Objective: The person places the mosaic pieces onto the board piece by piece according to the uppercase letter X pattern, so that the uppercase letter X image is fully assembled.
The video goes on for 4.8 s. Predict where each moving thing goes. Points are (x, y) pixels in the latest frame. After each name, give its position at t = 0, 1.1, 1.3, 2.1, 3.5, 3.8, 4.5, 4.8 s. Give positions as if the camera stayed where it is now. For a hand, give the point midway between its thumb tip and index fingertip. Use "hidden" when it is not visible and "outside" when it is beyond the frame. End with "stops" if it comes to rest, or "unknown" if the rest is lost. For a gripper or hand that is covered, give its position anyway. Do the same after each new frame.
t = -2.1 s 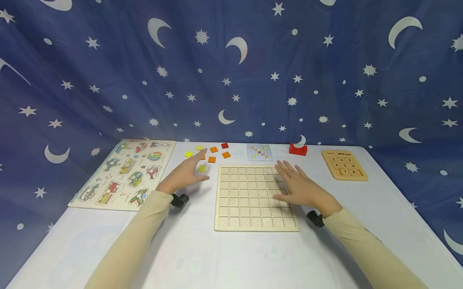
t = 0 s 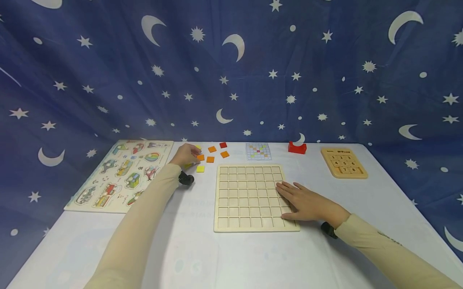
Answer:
orange square tile: (200, 157) (200, 158) (200, 158) (201, 158) (229, 171) (232, 174) stops
left hand: (200, 158) (199, 158) (199, 158) (200, 158) (228, 172) (231, 175) stops
right hand: (277, 202) (277, 192) (277, 192) unknown

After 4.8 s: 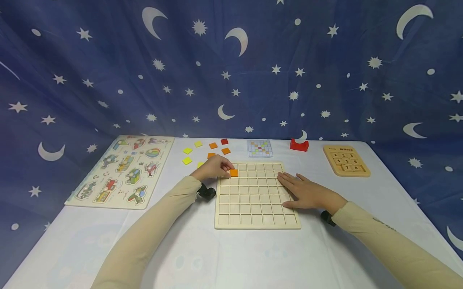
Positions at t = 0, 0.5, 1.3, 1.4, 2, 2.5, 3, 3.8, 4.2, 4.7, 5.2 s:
orange square tile: (211, 155) (211, 155) (211, 155) (211, 155) (211, 155) (211, 155) (212, 157) (213, 156) (216, 156) (231, 167) (240, 176)
left hand: (232, 173) (232, 173) (217, 154) (213, 152) (204, 161) (206, 157) (211, 157) (211, 157) (216, 157) (230, 168) (239, 178)

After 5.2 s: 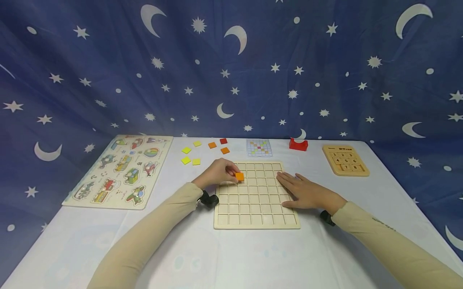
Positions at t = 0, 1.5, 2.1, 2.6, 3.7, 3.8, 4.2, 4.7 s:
red square tile: (224, 140) (224, 140) (224, 140) (224, 140) (224, 142) (224, 143) (221, 148) (217, 154)
left hand: (238, 178) (241, 183) (238, 177) (224, 152) (221, 145) (221, 146) (218, 150) (213, 156)

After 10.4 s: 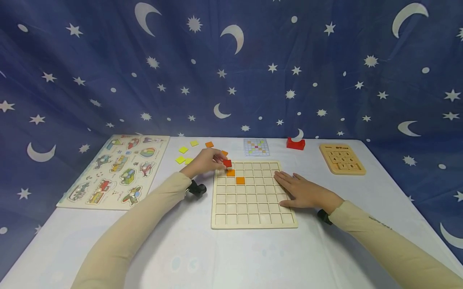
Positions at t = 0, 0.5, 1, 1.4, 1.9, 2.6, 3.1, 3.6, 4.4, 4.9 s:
red square tile: (227, 163) (244, 180) (250, 186) stops
left hand: (226, 165) (243, 181) (248, 189) (249, 190) (249, 190) (248, 188) (225, 166) (194, 152) (187, 160) (188, 161)

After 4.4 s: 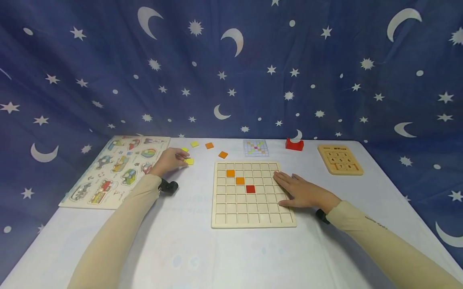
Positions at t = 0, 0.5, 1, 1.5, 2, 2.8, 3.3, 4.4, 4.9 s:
yellow square tile: (190, 161) (189, 161) (189, 161) (193, 163) (198, 167) (200, 167) (201, 166) (201, 166) (211, 161)
left hand: (188, 161) (188, 161) (188, 162) (191, 164) (197, 168) (197, 168) (198, 167) (199, 167) (211, 163)

